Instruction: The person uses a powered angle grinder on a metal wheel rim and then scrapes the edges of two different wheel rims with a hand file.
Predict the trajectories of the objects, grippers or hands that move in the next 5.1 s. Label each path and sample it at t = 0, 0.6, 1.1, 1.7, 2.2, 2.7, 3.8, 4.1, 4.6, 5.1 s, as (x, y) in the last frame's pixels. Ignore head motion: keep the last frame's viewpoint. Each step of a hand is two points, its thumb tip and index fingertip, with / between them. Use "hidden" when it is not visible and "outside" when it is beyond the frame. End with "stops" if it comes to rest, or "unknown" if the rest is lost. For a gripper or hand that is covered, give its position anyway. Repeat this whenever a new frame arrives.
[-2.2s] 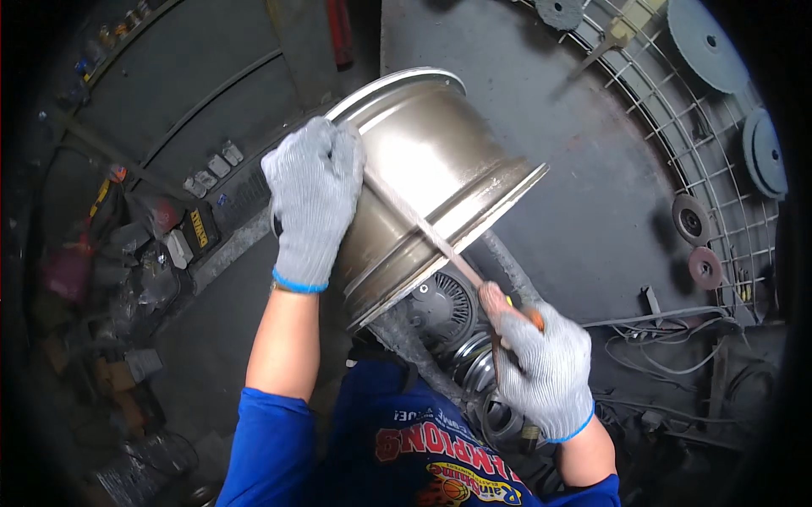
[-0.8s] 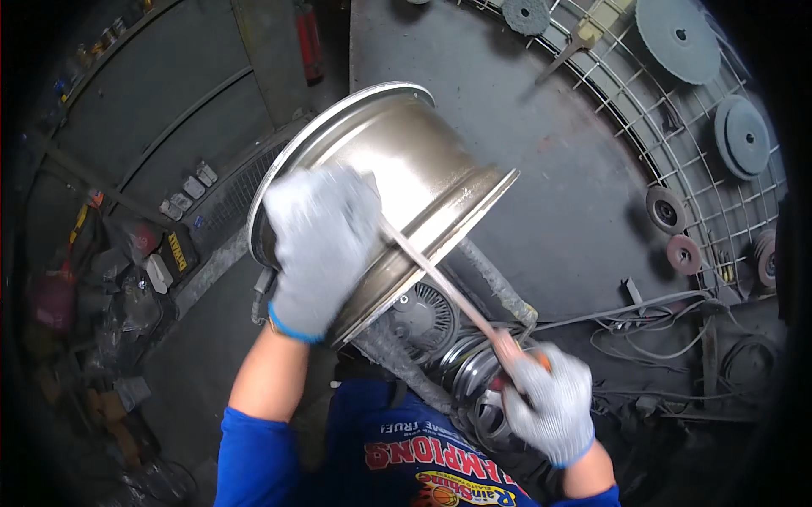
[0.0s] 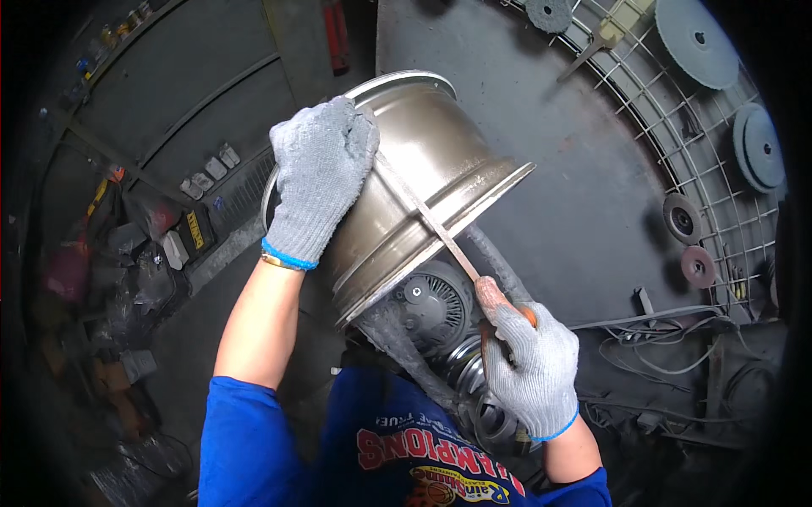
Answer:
hand file with orange and black handle: (439, 231) (455, 285) (470, 305) (436, 265) (428, 250) (421, 238) (455, 303) (431, 235) (437, 241) (460, 265)
left hand: (379, 128)/(359, 147) (400, 173)/(372, 189) (421, 193)/(395, 208) (385, 165)/(359, 186) (364, 154)/(344, 174) (344, 139)/(324, 165) (394, 192)/(365, 219) (364, 142)/(343, 172) (378, 147)/(353, 169) (402, 158)/(378, 177)
right hand: (496, 345)/(487, 307) (510, 393)/(500, 349) (514, 398)/(511, 364) (509, 374)/(497, 336) (501, 358)/(487, 319) (485, 341)/(471, 303) (520, 407)/(508, 370) (502, 350)/(490, 311) (501, 352)/(495, 316) (506, 367)/(506, 329)

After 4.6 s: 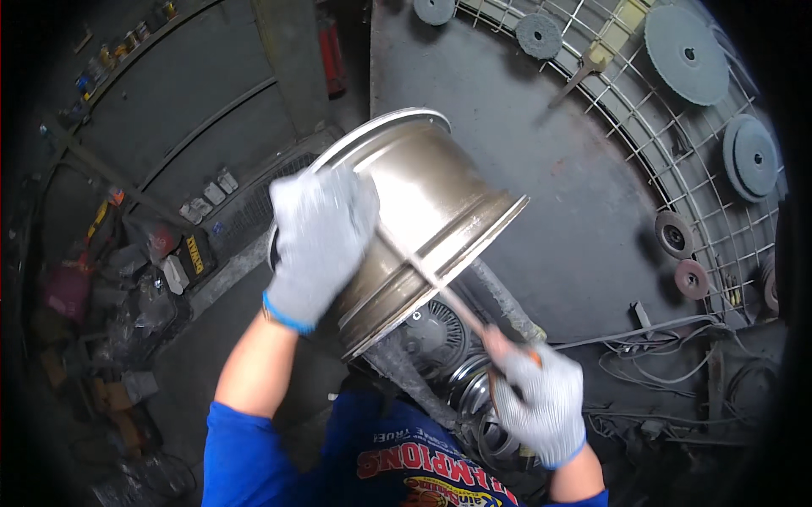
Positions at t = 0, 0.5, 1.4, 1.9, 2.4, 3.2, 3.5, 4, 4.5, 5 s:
hand file with orange and black handle: (434, 280) (457, 301) (543, 322) (518, 329) (463, 342) (434, 301) (431, 287) (424, 271) (429, 282) (445, 315)
left hand: (374, 188)/(350, 211) (397, 199)/(374, 218) (267, 232)/(280, 243) (296, 208)/(287, 221) (426, 260)/(401, 275) (378, 203)/(347, 234) (374, 189)/(350, 214) (362, 163)/(334, 191) (373, 177)/(342, 205) (394, 212)/(370, 227)
right hand: (498, 380)/(491, 348) (504, 393)/(502, 359) (546, 409)/(564, 377) (526, 416)/(543, 384) (502, 419)/(510, 391) (489, 392)/(489, 357) (484, 379)/(488, 343) (480, 367)/(477, 329) (484, 376)/(483, 340) (492, 401)/(493, 367)

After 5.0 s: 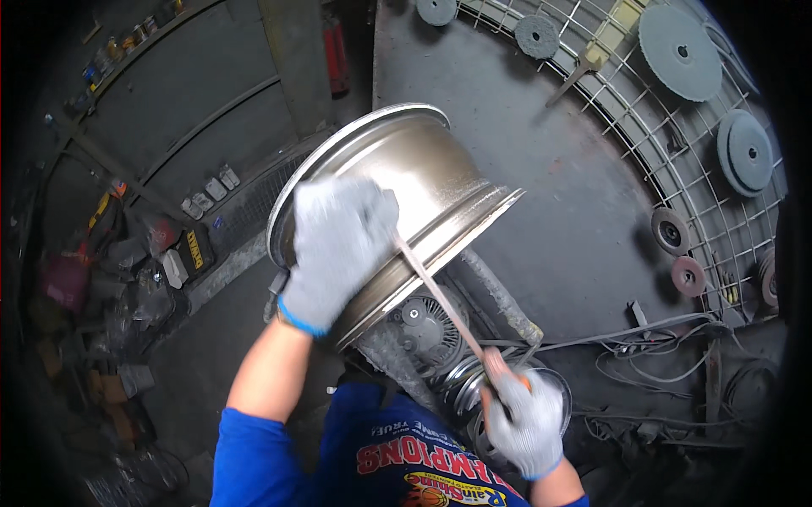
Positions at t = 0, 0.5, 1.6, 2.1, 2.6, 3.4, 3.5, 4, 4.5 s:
hand file with orange and black handle: (443, 302) (464, 328) (449, 266) (425, 240) (428, 241) (457, 268) (429, 233) (424, 235) (447, 247)
left hand: (394, 200)/(371, 214) (413, 214)/(388, 234) (397, 175)/(377, 195) (379, 140)/(352, 171) (378, 148)/(352, 180) (406, 169)/(375, 194) (370, 133)/(342, 163) (361, 129)/(332, 161) (387, 150)/(357, 177)
right hand: (489, 393)/(490, 356) (492, 405)/(501, 369) (496, 367)/(503, 331) (490, 345)/(489, 306) (488, 348)/(486, 310) (510, 368)/(511, 334) (489, 330)/(488, 291) (481, 334)/(476, 291) (501, 343)/(503, 297)

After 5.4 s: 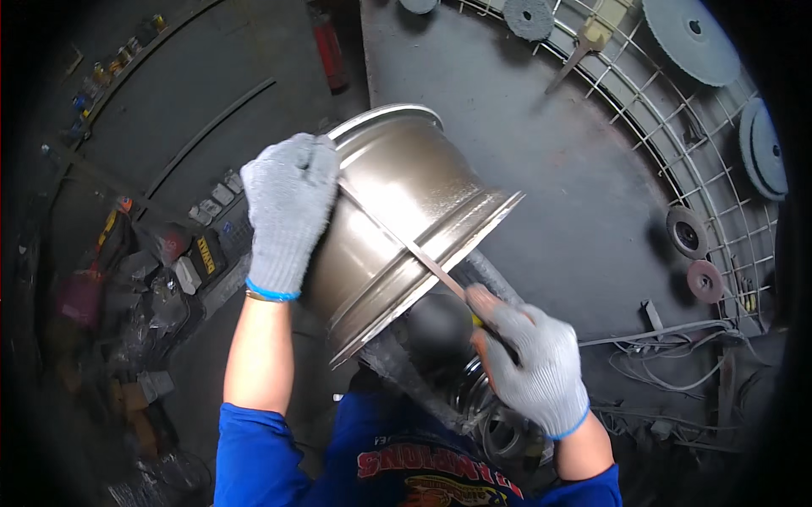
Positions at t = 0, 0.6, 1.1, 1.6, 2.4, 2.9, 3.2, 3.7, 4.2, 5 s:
hand file with orange and black handle: (412, 247) (464, 310) (472, 317) (476, 329) (433, 257) (426, 267) (439, 268) (437, 255) (440, 242) (461, 281)
left hand: (336, 150)/(312, 181) (401, 200)/(374, 229) (414, 217)/(383, 242) (421, 224)/(387, 244) (365, 150)/(340, 181) (357, 157)/(334, 189) (383, 160)/(359, 189) (369, 151)/(355, 171) (362, 131)/(352, 144) (411, 174)/(390, 189)
right hand: (485, 350)/(481, 311) (520, 394)/(524, 362) (525, 401)/(528, 371) (523, 420)/(530, 391) (491, 353)/(496, 317) (488, 359)/(489, 323) (496, 364)/(500, 334) (490, 355)/(493, 316) (482, 339)/(490, 301) (493, 378)/(502, 349)

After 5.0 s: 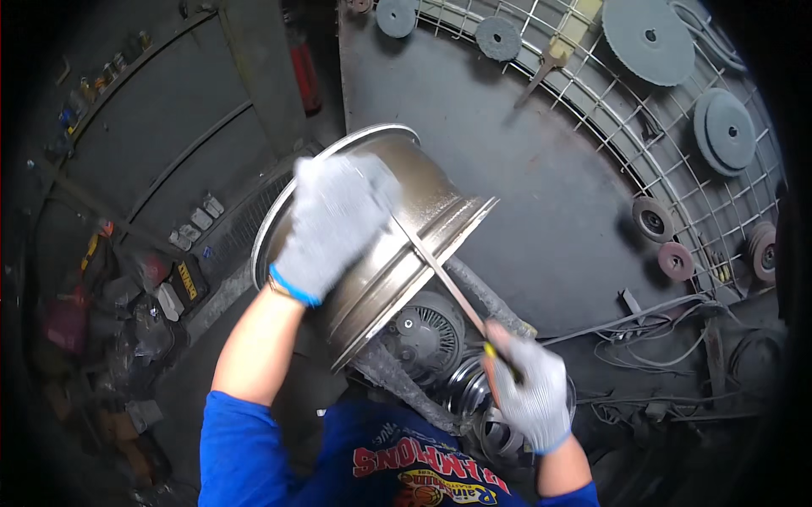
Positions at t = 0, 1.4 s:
hand file with orange and black handle: (444, 276) (428, 292)
left hand: (391, 185)/(373, 200) (368, 196)/(349, 223)
right hand: (484, 364)/(488, 335) (479, 382)/(484, 348)

